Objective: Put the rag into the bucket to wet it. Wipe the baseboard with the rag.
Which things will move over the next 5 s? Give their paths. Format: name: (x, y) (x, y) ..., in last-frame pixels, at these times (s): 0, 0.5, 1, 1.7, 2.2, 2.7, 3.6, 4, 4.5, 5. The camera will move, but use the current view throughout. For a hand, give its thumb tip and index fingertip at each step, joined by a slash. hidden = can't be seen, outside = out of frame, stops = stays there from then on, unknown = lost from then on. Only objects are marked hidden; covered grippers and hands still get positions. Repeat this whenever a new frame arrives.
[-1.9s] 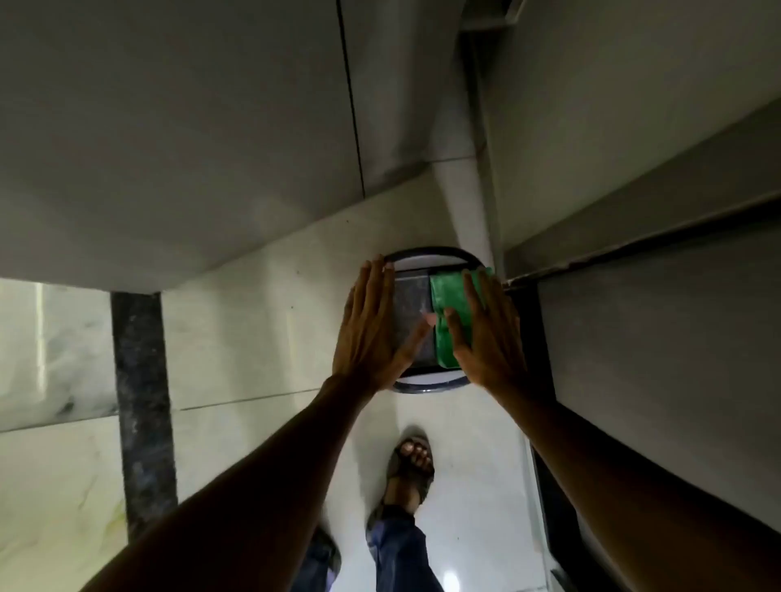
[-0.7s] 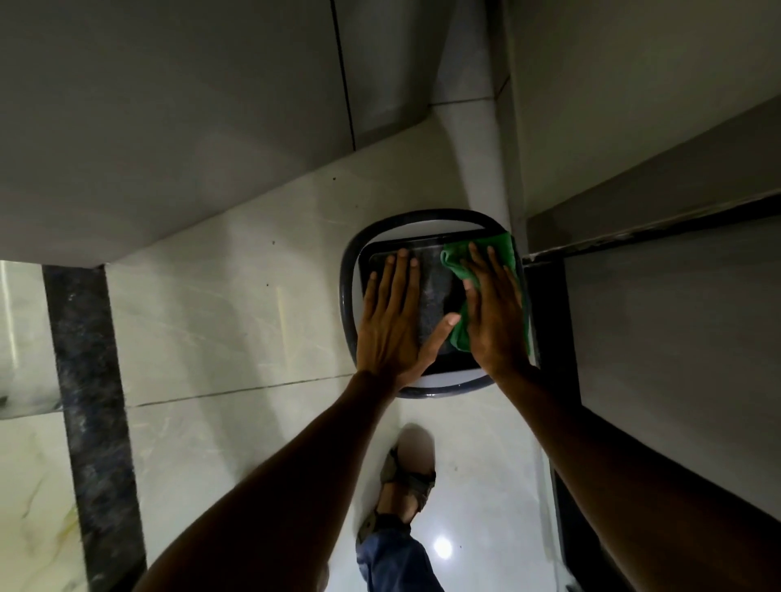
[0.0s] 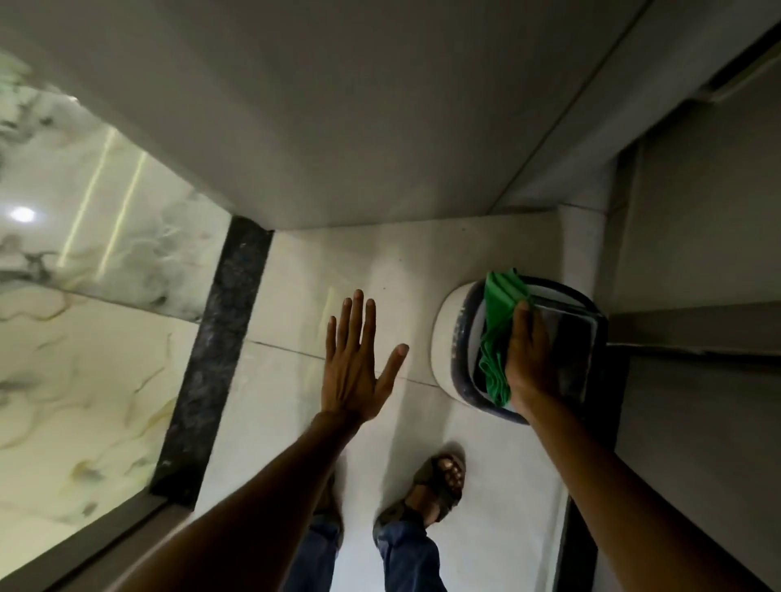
green cloth rag: (500, 332) (288, 350) (202, 387) (194, 423) (192, 435) (202, 433) (229, 287) (240, 255) (238, 279) (216, 326)
left hand: (400, 343)/(366, 299) (207, 410)/(168, 385) (154, 460)/(122, 459) (222, 478)/(201, 471) (226, 473)/(195, 477) stops
right hand: (527, 306)/(532, 297) (289, 319)/(288, 311) (195, 364)/(195, 357) (179, 439)/(165, 425) (185, 455)/(164, 450) (198, 450)/(176, 450) (221, 291)/(211, 275) (231, 254)/(235, 234) (231, 284)/(231, 261) (207, 335)/(196, 315)

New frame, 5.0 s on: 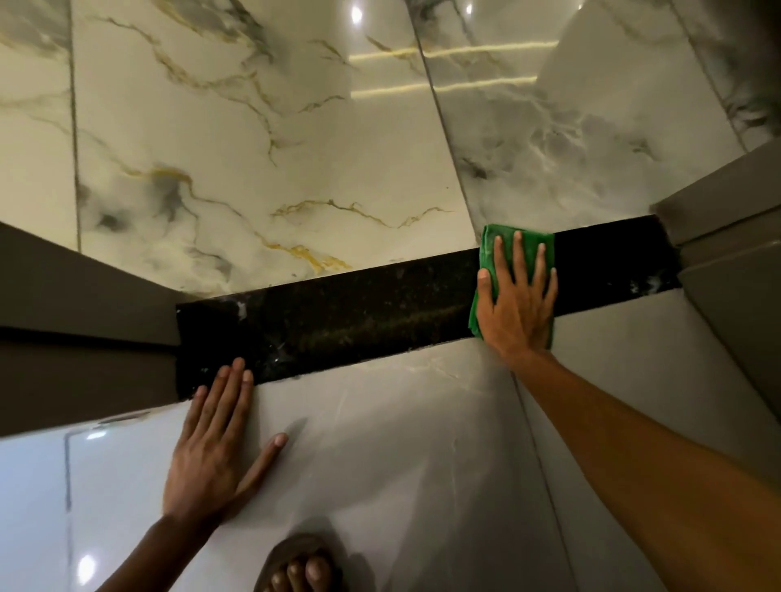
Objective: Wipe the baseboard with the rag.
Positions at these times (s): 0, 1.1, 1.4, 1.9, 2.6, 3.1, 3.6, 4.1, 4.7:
green cloth rag: (514, 281) (283, 320) (280, 322) (313, 343) (451, 307) (601, 282) (630, 281) (562, 293) (414, 322)
left hand: (279, 430)/(242, 370) (273, 426)/(225, 370) (268, 425)/(211, 372) (276, 425)/(225, 367) (359, 408)/(323, 344) (359, 410)/(326, 345) (357, 409)/(327, 345) (346, 413)/(314, 348) (277, 434)/(237, 370)
right hand: (486, 272)/(507, 237) (253, 335)/(232, 294) (250, 341)/(226, 304) (289, 367)/(261, 333) (428, 310)/(433, 269) (580, 275)/(599, 247) (614, 276)/(639, 256) (539, 289)/(563, 258) (378, 325)/(390, 281)

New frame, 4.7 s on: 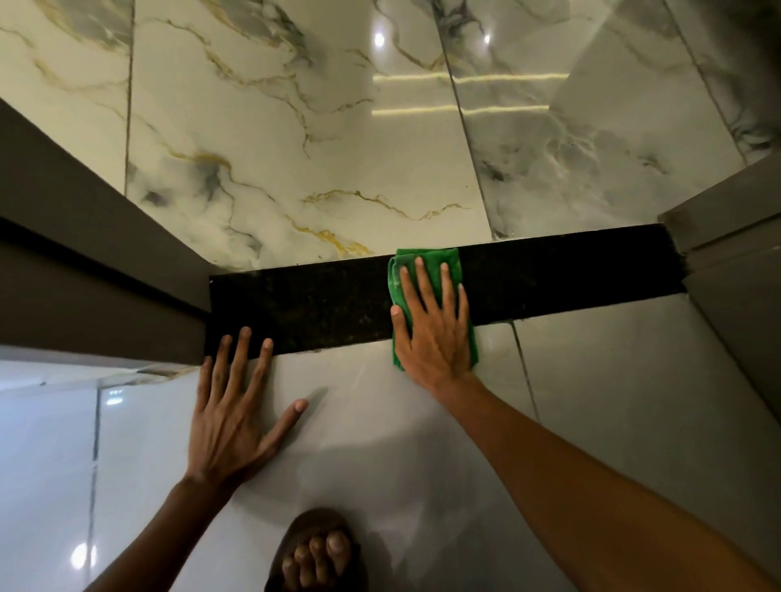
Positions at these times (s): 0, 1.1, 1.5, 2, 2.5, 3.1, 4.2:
green cloth rag: (431, 305) (351, 323) (418, 310) (513, 294) (597, 278) (639, 268) (464, 278)
left hand: (297, 400)/(263, 338) (300, 396)/(257, 336) (330, 392)/(294, 330) (426, 386)/(397, 318) (427, 385)/(403, 319) (426, 385)/(400, 320) (422, 378)/(393, 316)
right hand: (397, 306)/(410, 266) (330, 338)/(316, 296) (393, 318)/(394, 277) (491, 294)/(498, 259) (580, 271)/(595, 244) (623, 261)/(652, 245) (434, 281)/(442, 240)

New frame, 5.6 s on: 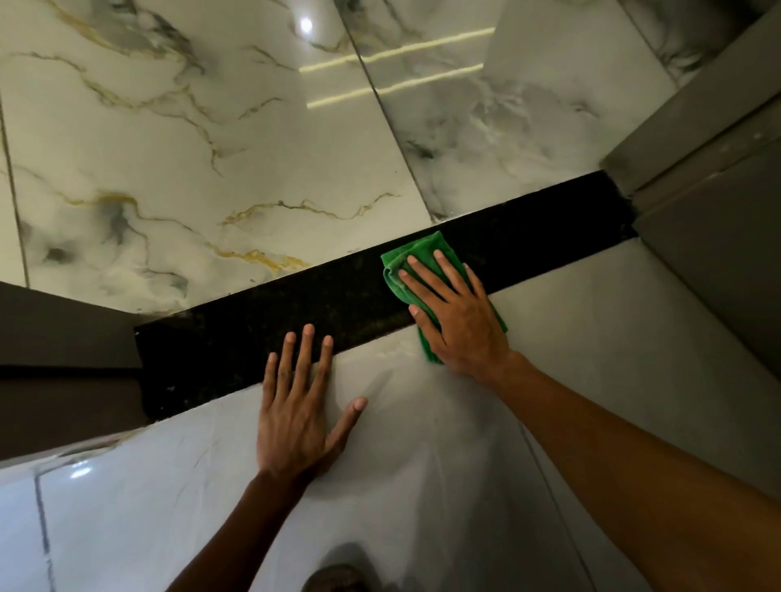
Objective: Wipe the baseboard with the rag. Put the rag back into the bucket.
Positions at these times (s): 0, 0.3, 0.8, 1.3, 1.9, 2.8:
green cloth rag: (439, 294) (518, 277) (658, 334) outside hidden outside
left hand: (359, 393)/(323, 338) (357, 392)/(324, 338) (394, 391)/(352, 324) outside unknown
right hand: (416, 305)/(409, 265) (504, 279)/(505, 247) (696, 335)/(655, 310) outside unknown

